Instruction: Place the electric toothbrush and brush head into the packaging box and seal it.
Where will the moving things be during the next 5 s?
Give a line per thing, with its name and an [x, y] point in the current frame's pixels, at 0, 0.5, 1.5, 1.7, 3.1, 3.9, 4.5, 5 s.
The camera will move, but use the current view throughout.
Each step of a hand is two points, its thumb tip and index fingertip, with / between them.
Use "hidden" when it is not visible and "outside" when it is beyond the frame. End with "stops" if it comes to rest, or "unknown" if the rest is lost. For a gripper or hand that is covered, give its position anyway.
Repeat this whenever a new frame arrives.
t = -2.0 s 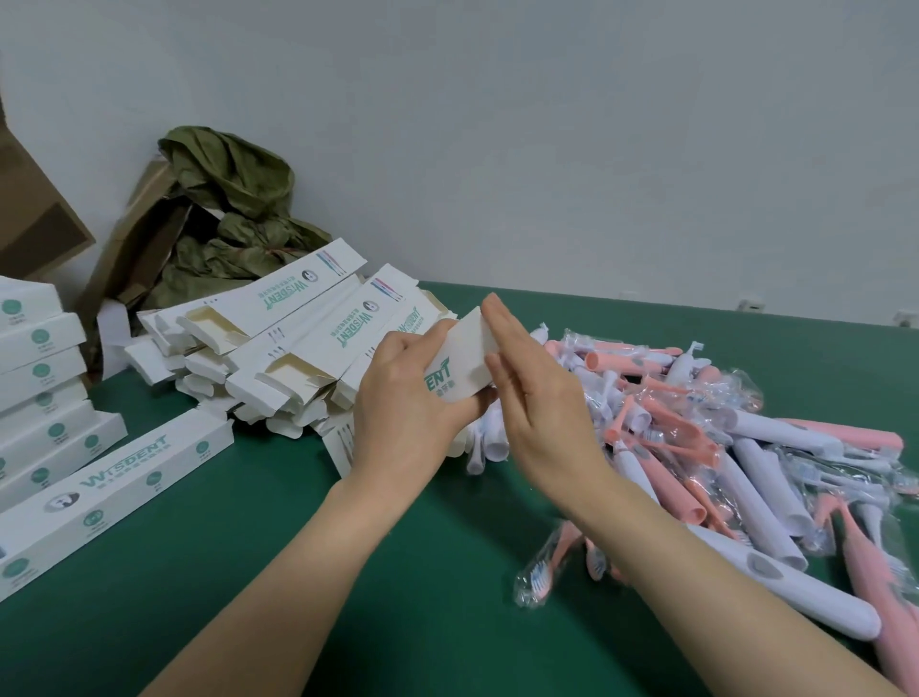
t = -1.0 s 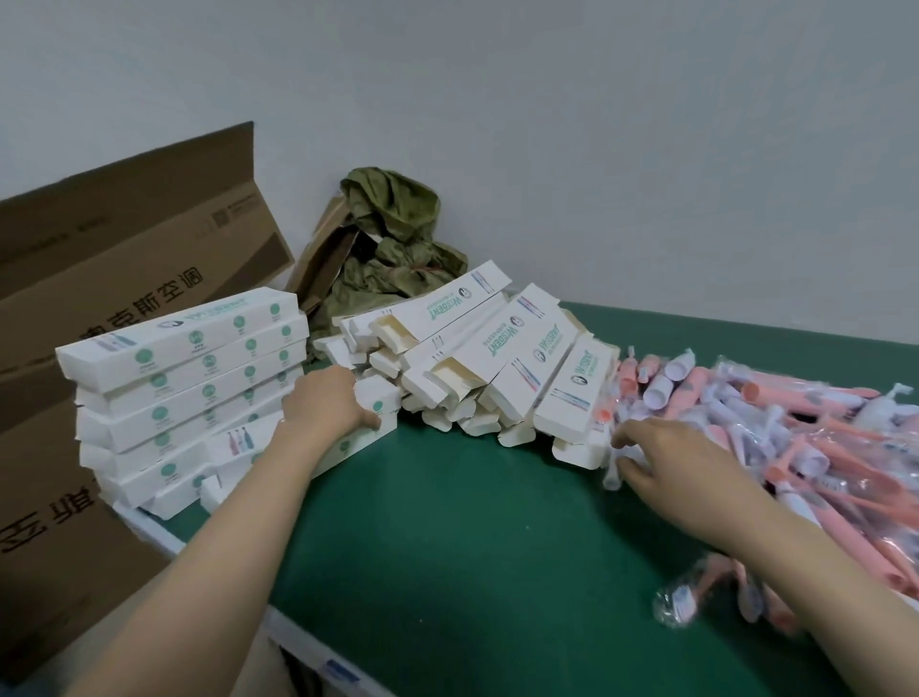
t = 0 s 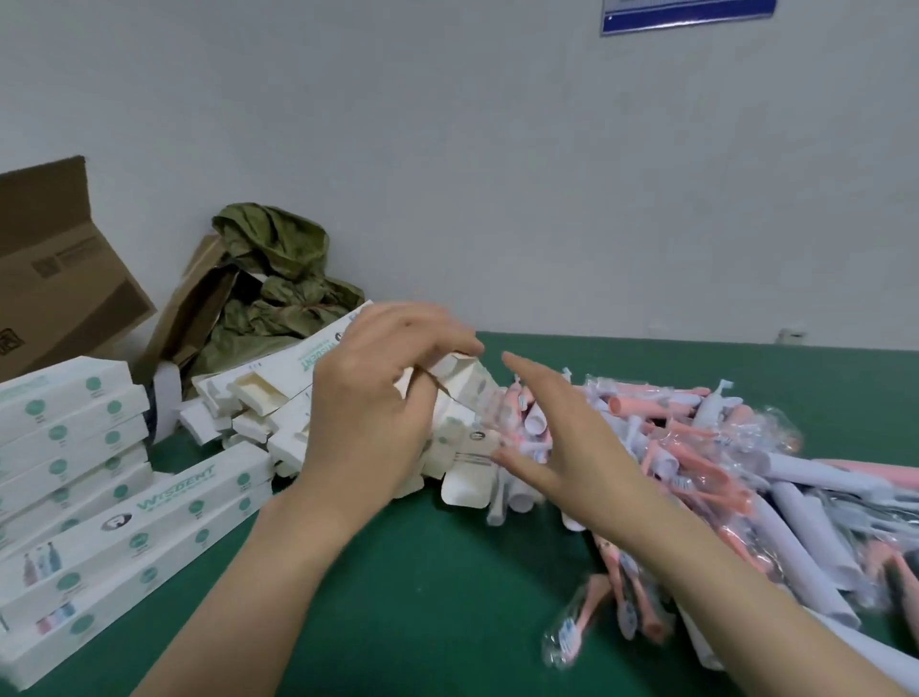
white Wisdent toothbrush box: [438, 395] [493, 347] [470, 416] [443, 433] [449, 434] [472, 383] [444, 429] [450, 472]
left hand: [414, 366]/[478, 346] [483, 355]/[462, 256] [543, 402]/[524, 362] [509, 401]/[497, 361] [527, 421]/[490, 364] [390, 354]/[344, 342] [527, 420]/[533, 399] [574, 471]/[537, 442]
right hand: [485, 445]/[496, 350] [541, 408]/[536, 345] [531, 376]/[506, 343] [511, 397]/[477, 357] [513, 396]/[492, 355] [561, 385]/[550, 401] [525, 383]/[510, 429] [524, 389]/[528, 445]

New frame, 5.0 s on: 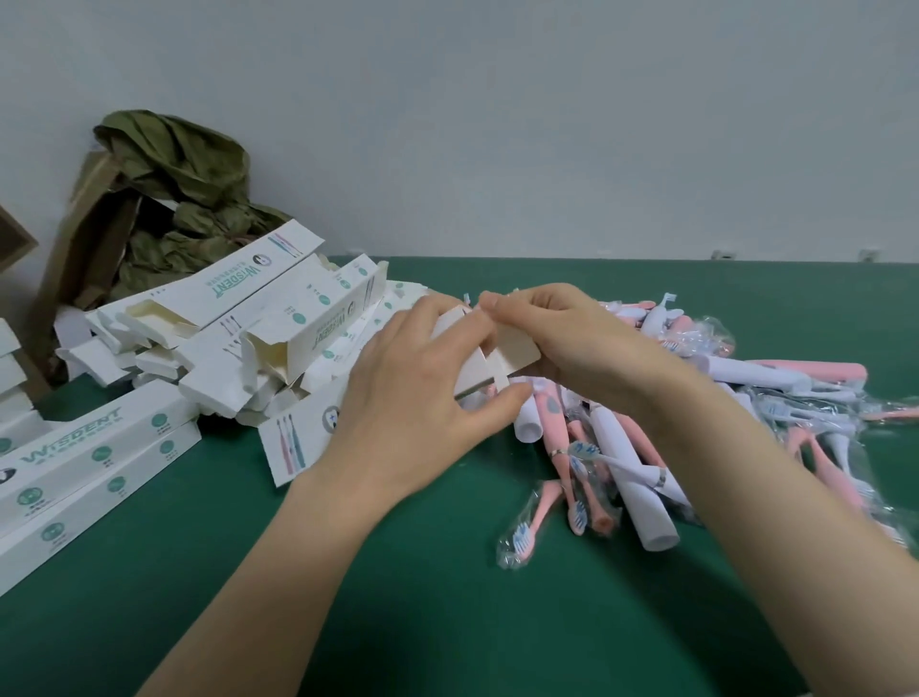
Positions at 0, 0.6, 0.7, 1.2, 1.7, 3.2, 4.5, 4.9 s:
white Wisdent toothbrush box: [395, 391] [372, 370] [373, 371] [344, 420] [346, 421] [328, 415] [357, 403] [347, 406]
white electric toothbrush: [524, 405] [518, 395] [516, 389] [573, 246] [538, 262] hidden hidden hidden
white wrapped brush head: hidden hidden hidden hidden hidden [523, 251] [451, 323] hidden
left hand: [528, 378]/[488, 352] [448, 326]/[439, 294] [454, 332]/[440, 279] [460, 360]/[437, 308] [456, 353]/[430, 293] [434, 348]/[419, 317] [475, 359]/[430, 282] [458, 366]/[431, 297]
right hand: [473, 296]/[479, 358] [503, 439]/[526, 390] [518, 417]/[526, 392] [626, 198]/[619, 213] [598, 226]/[577, 227] [525, 269]/[517, 282] [446, 307]/[455, 298] [491, 294]/[448, 292]

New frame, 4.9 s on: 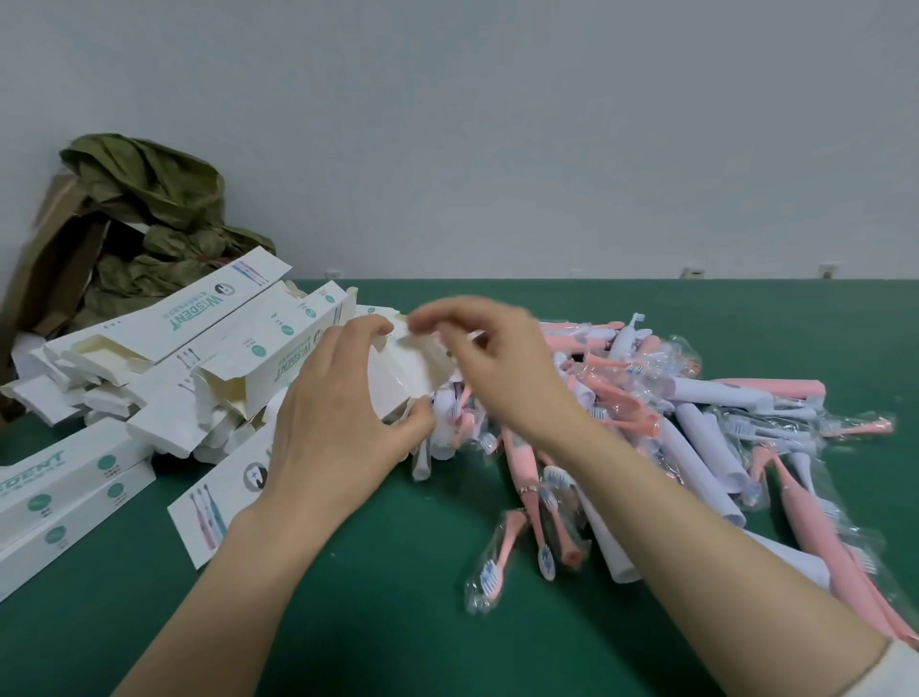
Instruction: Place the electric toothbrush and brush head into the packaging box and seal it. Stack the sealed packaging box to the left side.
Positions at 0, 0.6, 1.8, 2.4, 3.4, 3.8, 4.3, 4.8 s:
white Wisdent toothbrush box: [304, 446] [288, 443] [254, 443] [249, 442] [299, 404] [287, 409] [108, 391] outside
white wrapped brush head: hidden [531, 369] [406, 347] hidden hidden hidden hidden hidden
left hand: [422, 399]/[391, 330] [427, 394]/[393, 317] [428, 385]/[382, 304] [431, 374]/[375, 296] [438, 396]/[385, 319] [438, 394]/[402, 332] [404, 360]/[352, 274] [94, 468]/[14, 467]
right hand: [453, 325]/[410, 324] [550, 369]/[535, 360] [416, 336]/[414, 328] [425, 335]/[419, 294] [450, 319]/[445, 357] [434, 325]/[421, 291] [463, 293]/[437, 271] [418, 401]/[411, 384]

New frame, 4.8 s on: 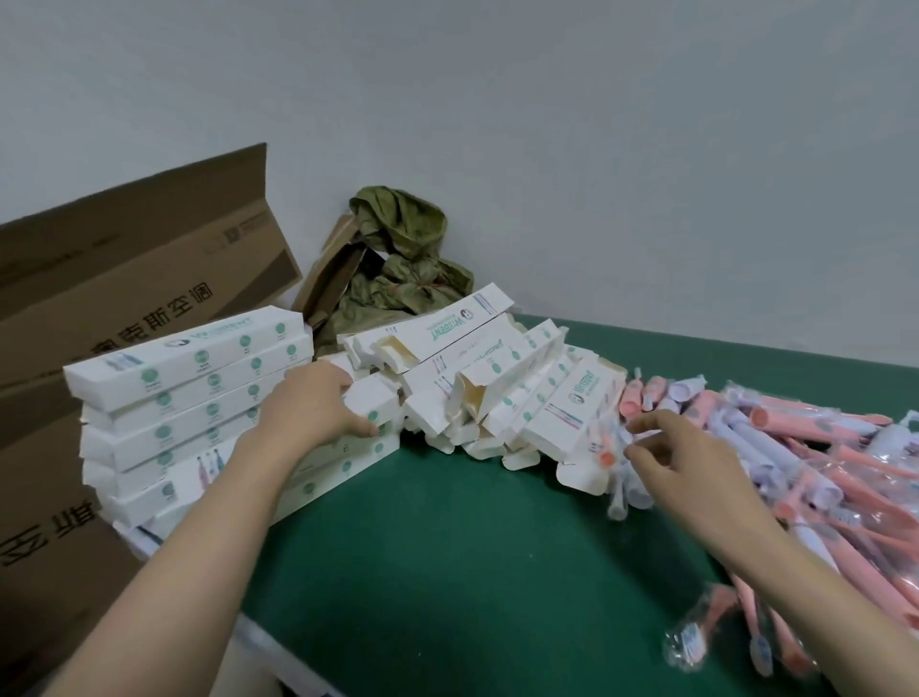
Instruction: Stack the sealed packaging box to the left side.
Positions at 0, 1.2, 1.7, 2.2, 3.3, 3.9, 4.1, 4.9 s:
white Wisdent toothbrush box: [287, 438] [357, 409] stops
white Wisdent toothbrush box: [510, 368] [545, 323] [645, 347] [688, 420] [657, 382] [625, 381] [604, 338] [576, 411]
left hand: [379, 427]/[341, 413] [514, 324]/[501, 300] [581, 342]/[586, 330] [625, 270]/[668, 287] [695, 416]/[661, 351] [670, 402]/[638, 346] [642, 344]/[589, 306] [677, 425]/[663, 345]
right hand: [629, 443]/[622, 426] [651, 433]/[641, 405] [705, 362]/[754, 314] [663, 389]/[688, 369] [722, 322]/[687, 298] [646, 378]/[657, 290] [724, 312]/[715, 250] [670, 383]/[659, 399]

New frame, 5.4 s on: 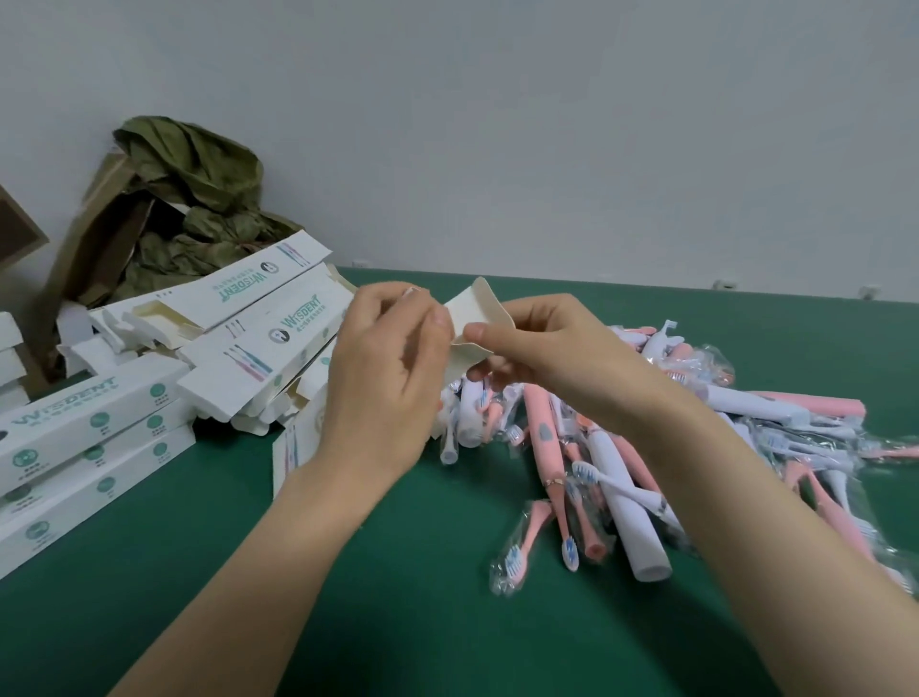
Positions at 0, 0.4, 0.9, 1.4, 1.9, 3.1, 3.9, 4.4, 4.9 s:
white Wisdent toothbrush box: [381, 388] [394, 375] [333, 417] [307, 430] [339, 401] [345, 403] [364, 406] [375, 414] [358, 412]
pink electric toothbrush: [547, 454] [547, 454] [543, 462] [554, 246] [492, 243] hidden hidden hidden hidden
pink wrapped brush head: [521, 546] [521, 546] [521, 546] [521, 546] [521, 546] [510, 362] [485, 322] [482, 356] hidden
left hand: [436, 310]/[449, 331] [481, 360]/[454, 305] [439, 358]/[431, 313] [428, 365]/[411, 322] [440, 345]/[420, 291] [452, 361]/[432, 305] [478, 386]/[442, 304] [489, 386]/[455, 303] [471, 378]/[430, 299]
right hand: [464, 328]/[450, 351] [484, 280]/[458, 331] [515, 414]/[532, 413] [596, 210]/[587, 217] [527, 216]/[533, 199] [480, 315]/[456, 318] [485, 321]/[476, 285] [484, 335]/[459, 323] [533, 419]/[553, 429]

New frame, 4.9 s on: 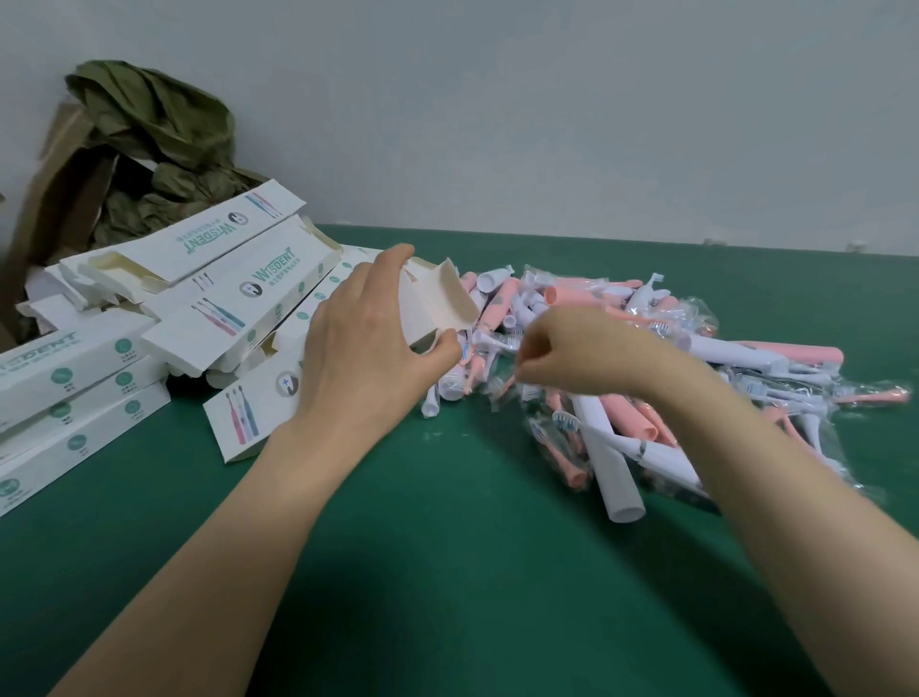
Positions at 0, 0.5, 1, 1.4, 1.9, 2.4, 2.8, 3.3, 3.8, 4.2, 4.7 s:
white Wisdent toothbrush box: [333, 362] [330, 360] [365, 339] [363, 334] [353, 329] [386, 292] [380, 292] [392, 305] [369, 322] [360, 321] outside
pink electric toothbrush: hidden hidden [443, 298] [442, 293] [439, 286] [437, 278] [410, 276] hidden hidden hidden hidden
pink wrapped brush head: [508, 385] [499, 384] [461, 222] [434, 256] hidden hidden hidden hidden hidden hidden hidden
left hand: [449, 327]/[405, 245] [449, 325]/[405, 244] [469, 309]/[411, 223] [470, 301]/[402, 211] [460, 303]/[395, 207] [483, 299]/[403, 187] [447, 264]/[412, 227] [457, 316]/[421, 257] [453, 317]/[414, 240] [446, 305]/[404, 231] [100, 290]/[25, 277]
right hand: [515, 369]/[534, 379] [464, 369]/[464, 360] [501, 192]/[517, 187] [437, 244]/[446, 238] [439, 262]/[406, 277] [482, 224]/[464, 201] [452, 215]/[446, 217] [476, 237]/[460, 265] [477, 245]/[460, 270] [464, 252]/[447, 213] [446, 357]/[429, 365]

